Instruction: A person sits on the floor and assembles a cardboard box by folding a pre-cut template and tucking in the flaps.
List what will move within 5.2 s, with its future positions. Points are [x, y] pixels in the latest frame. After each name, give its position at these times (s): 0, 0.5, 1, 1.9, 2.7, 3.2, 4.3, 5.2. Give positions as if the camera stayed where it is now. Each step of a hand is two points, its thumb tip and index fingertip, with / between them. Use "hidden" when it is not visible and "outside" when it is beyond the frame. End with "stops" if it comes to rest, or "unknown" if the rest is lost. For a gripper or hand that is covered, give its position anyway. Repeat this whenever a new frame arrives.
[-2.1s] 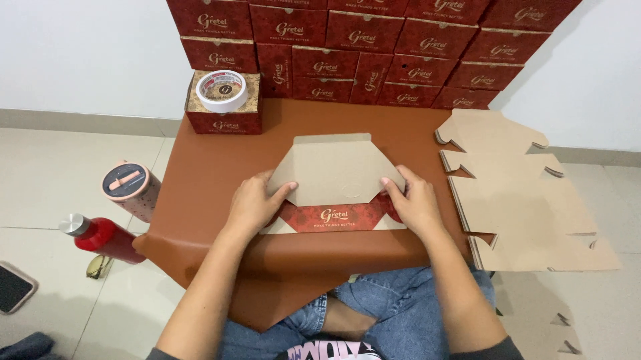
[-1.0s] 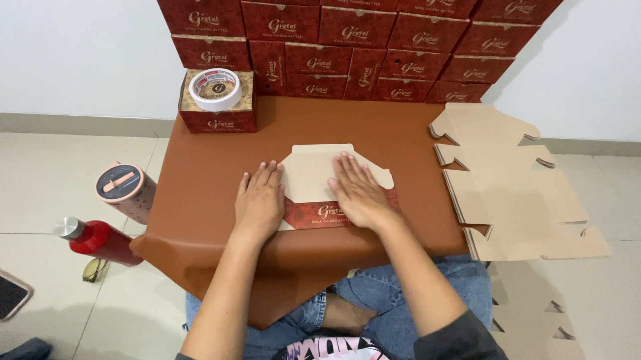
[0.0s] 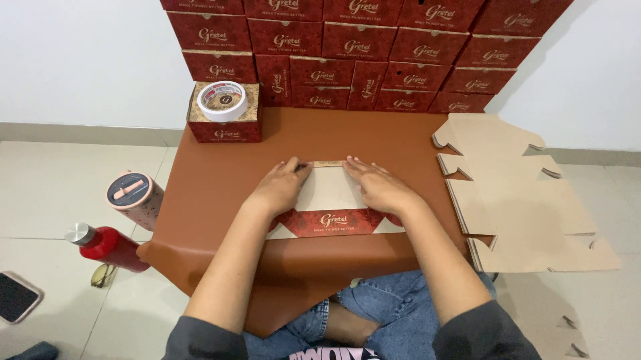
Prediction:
red and tan cardboard box template: [332, 199] [334, 198] [333, 200] [329, 210] [314, 213] [307, 211] [314, 209] [348, 213]
left hand: [296, 189]/[308, 168] [298, 188]/[293, 168] [300, 187]/[295, 165] [276, 199]/[268, 204] [211, 219]/[197, 208] [325, 245]/[326, 215] [217, 219]/[211, 220] [338, 241]/[326, 209]
right hand: [365, 188]/[347, 164] [309, 184]/[299, 159] [374, 186]/[375, 168] [371, 229]/[371, 212] [411, 252]/[407, 243] [374, 243]/[369, 215] [393, 266]/[357, 223] [351, 250]/[345, 247]

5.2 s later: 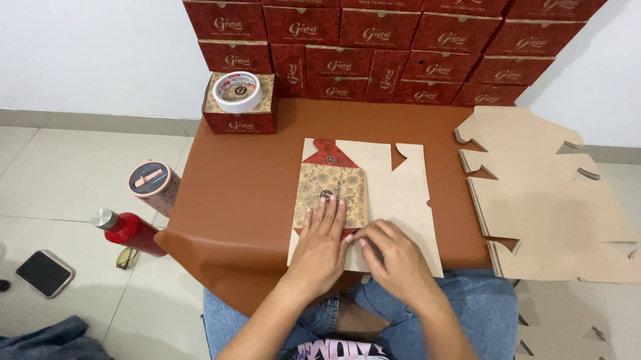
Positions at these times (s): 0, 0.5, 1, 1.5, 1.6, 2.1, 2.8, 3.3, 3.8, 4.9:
red and tan cardboard box template: [363, 207] [365, 207] [364, 208] [364, 209] [364, 206] [363, 205] [327, 202] stops
left hand: [351, 236]/[340, 203] [334, 204]/[321, 172] [330, 218]/[316, 184] [337, 185]/[322, 158] [340, 169]/[325, 144] [347, 244]/[331, 183] [292, 221]/[280, 197] [359, 232]/[371, 218] [316, 221]/[341, 208] [312, 282]/[317, 215]
right hand: [364, 245]/[358, 241] [358, 242]/[358, 216] [359, 242]/[358, 218] [359, 243]/[356, 217] [358, 244]/[355, 217] [371, 249]/[377, 205] [432, 252]/[421, 238] [425, 251]/[421, 230] [401, 257]/[393, 239] [337, 250]/[333, 220]

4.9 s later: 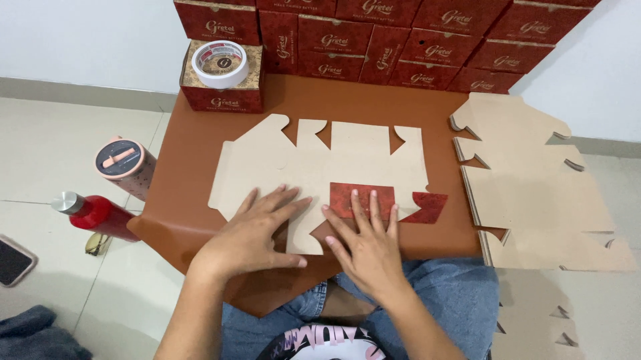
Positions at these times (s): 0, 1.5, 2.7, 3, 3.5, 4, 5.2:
red and tan cardboard box template: [320, 184] [324, 182] [331, 187] [329, 189] [330, 191] [330, 189] [333, 198]
left hand: [302, 272]/[308, 203] [271, 271]/[277, 237] [358, 236]/[362, 242] [354, 240]/[362, 242] [355, 245]/[364, 244] [355, 244]/[364, 241] [353, 204]/[315, 150]
right hand: [327, 239]/[324, 208] [361, 242]/[365, 216] [422, 123]/[419, 114] [427, 164]/[415, 163] [409, 182]/[399, 164] [401, 170]/[401, 166] [342, 190]/[340, 163]

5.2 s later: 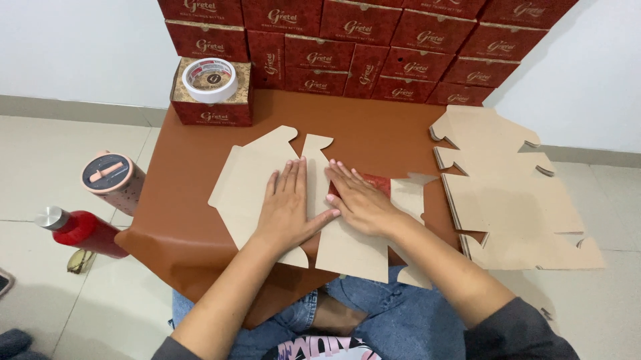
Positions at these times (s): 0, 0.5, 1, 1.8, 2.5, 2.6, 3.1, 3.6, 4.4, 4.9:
red and tan cardboard box template: [322, 207] [320, 204] [318, 204] [309, 205] [313, 205] [311, 202] [327, 205] [331, 206] [324, 199] [318, 200]
left hand: [342, 212]/[304, 161] [298, 191]/[289, 148] [304, 193]/[306, 173] [280, 201]/[238, 129] [276, 208]/[227, 132] [277, 207]/[230, 136] [253, 181]/[237, 166] [346, 263]/[357, 239] [360, 227]/[364, 232] [368, 237]/[368, 234]
right hand: [331, 199]/[328, 173] [331, 171]/[321, 157] [328, 183]/[317, 168] [288, 162]/[282, 147] [247, 169]/[243, 159] [248, 166]/[248, 150] [432, 234]/[420, 211] [435, 274]/[426, 251] [408, 233]/[407, 234] [407, 224]/[401, 221]

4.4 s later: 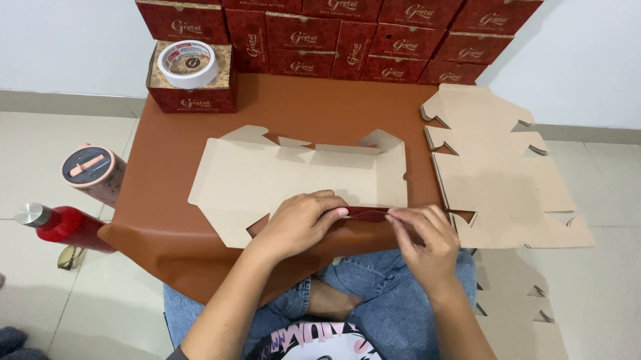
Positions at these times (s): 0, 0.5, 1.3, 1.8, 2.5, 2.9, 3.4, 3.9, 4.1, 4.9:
red and tan cardboard box template: [303, 183] [298, 185] [349, 194] [346, 174] [349, 173] [349, 173] [348, 173] [354, 176] [355, 177] [349, 171]
left hand: [341, 211]/[346, 215] [350, 220]/[350, 217] [268, 170]/[285, 174] [296, 226]/[293, 223] [305, 228]/[303, 226] [307, 222]/[308, 212] [322, 220]/[322, 220] [321, 219]/[319, 220] [316, 216]/[313, 218] [318, 218]/[322, 219]
right hand: [392, 214]/[391, 215] [390, 205]/[383, 203] [375, 240]/[374, 238] [335, 231]/[333, 217] [337, 219]/[337, 220] [364, 215]/[360, 197] [389, 218]/[393, 197] [386, 211]/[389, 211] [395, 207]/[399, 208] [352, 217]/[346, 218]

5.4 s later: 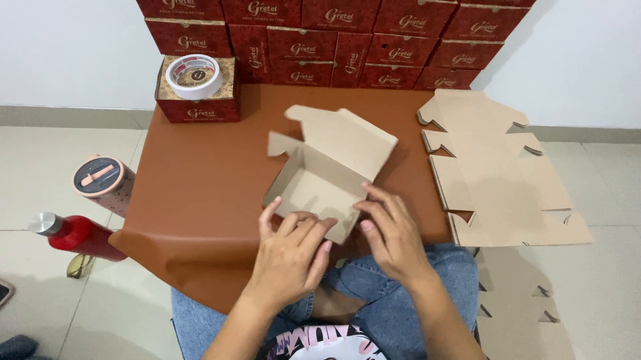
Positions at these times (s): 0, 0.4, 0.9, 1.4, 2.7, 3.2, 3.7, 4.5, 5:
red and tan cardboard box template: [329, 172] [323, 174] [333, 175] [315, 175] [322, 172] [316, 167] [310, 168] stops
left hand: [326, 242]/[333, 220] [335, 244]/[328, 240] [270, 228]/[287, 204] [281, 217]/[294, 216] [320, 210]/[318, 211] [323, 207]/[320, 209] [319, 207]/[315, 211] [314, 208]/[310, 208] [332, 215]/[335, 190]
right hand: [365, 220]/[356, 209] [337, 250]/[336, 235] [335, 250]/[338, 244] [360, 234]/[361, 232] [346, 212]/[355, 212] [339, 216]/[346, 213] [336, 213]/[342, 210] stops

